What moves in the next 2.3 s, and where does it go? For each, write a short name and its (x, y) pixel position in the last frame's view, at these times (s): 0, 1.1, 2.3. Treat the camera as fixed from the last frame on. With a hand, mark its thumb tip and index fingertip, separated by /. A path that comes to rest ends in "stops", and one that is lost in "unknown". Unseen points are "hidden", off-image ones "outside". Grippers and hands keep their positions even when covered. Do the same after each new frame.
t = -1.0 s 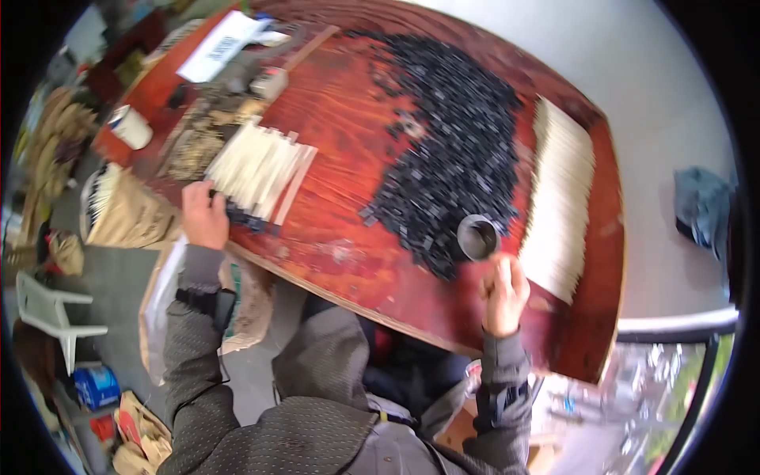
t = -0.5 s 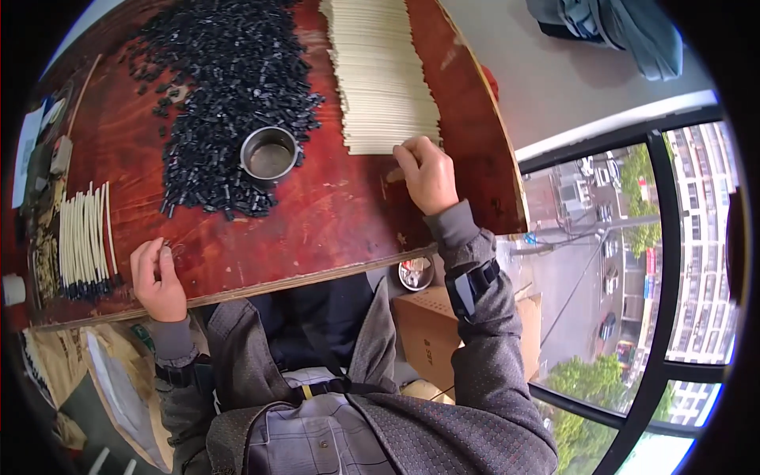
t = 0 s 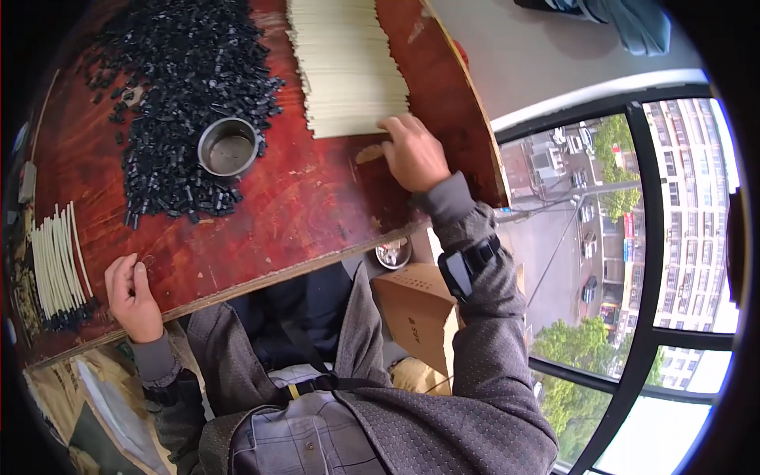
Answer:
thin cream-colored stick: (351, 134) (346, 130) (363, 114)
left hand: (137, 265)/(134, 256) (146, 266)/(140, 257) (157, 245)/(153, 241)
right hand: (391, 143)/(388, 125) (368, 150)/(367, 109) (386, 121)/(379, 102)

